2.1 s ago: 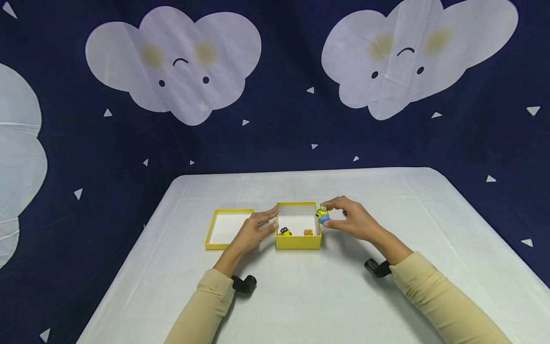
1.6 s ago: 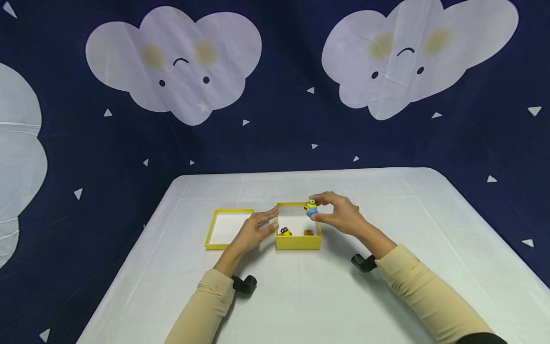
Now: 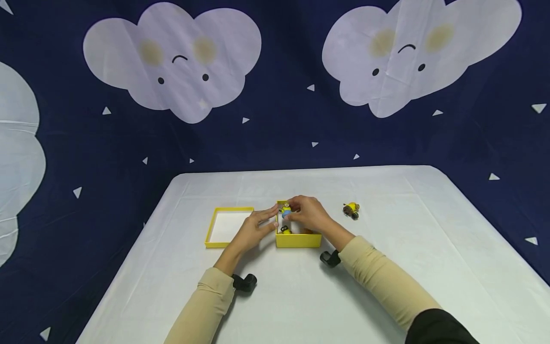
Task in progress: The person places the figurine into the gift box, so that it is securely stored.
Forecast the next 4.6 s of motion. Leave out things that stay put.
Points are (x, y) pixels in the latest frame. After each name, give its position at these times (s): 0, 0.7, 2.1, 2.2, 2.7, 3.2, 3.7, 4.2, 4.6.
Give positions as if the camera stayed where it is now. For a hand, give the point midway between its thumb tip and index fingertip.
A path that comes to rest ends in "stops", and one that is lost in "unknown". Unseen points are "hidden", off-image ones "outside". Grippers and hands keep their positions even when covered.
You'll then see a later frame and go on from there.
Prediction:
right hand: (287, 210) (286, 215) (284, 220) (285, 219) (287, 213) (300, 203) (327, 198) (352, 198) (358, 201)

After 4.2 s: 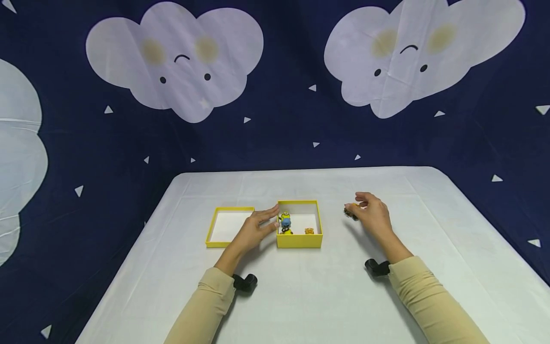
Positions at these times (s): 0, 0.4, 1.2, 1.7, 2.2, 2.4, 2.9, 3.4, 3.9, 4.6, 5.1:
yellow minion figurine in brown outfit: (352, 211) (352, 211) (352, 209) (352, 209) (348, 208) (346, 207) (344, 206) (342, 203) (339, 202) (326, 202) (314, 206)
right hand: (353, 199) (359, 201) (357, 210) (357, 210) (352, 207) (350, 205) (347, 204) (346, 200) (341, 199) (326, 200) (315, 203)

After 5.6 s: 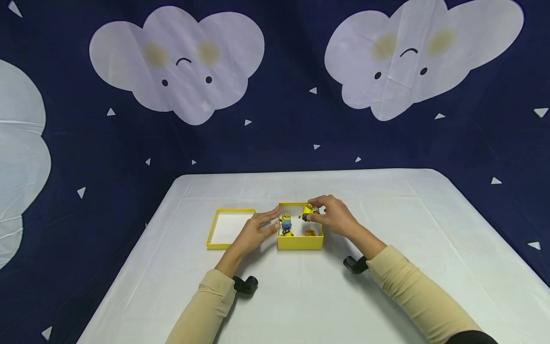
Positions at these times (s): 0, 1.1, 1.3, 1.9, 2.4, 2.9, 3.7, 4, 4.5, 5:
yellow minion figurine in brown outfit: (308, 211) (305, 218) (307, 217) (307, 218) (307, 219) stops
right hand: (308, 209) (304, 215) (306, 214) (307, 216) (306, 217) stops

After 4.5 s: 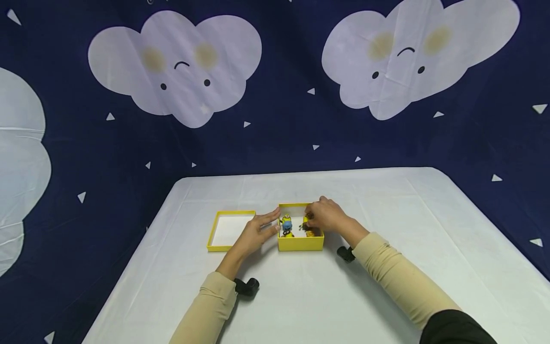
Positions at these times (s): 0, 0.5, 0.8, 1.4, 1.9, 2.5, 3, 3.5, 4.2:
left hand: (280, 220) (280, 220) (281, 220) (281, 219) (273, 217) (244, 222) (228, 225) (218, 227) (213, 229)
right hand: (307, 221) (307, 221) (307, 220) (307, 210) (298, 212) (278, 219) (259, 225) (248, 227) (247, 233)

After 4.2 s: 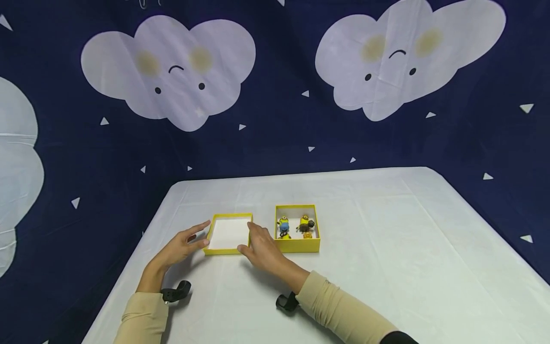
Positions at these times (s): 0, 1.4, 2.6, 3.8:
yellow box lid with white interior: (229, 234) (229, 235) (224, 226) (245, 199)
left hand: (209, 232) (207, 241) (201, 236) (222, 213)
right hand: (244, 235) (248, 240) (245, 232) (267, 212)

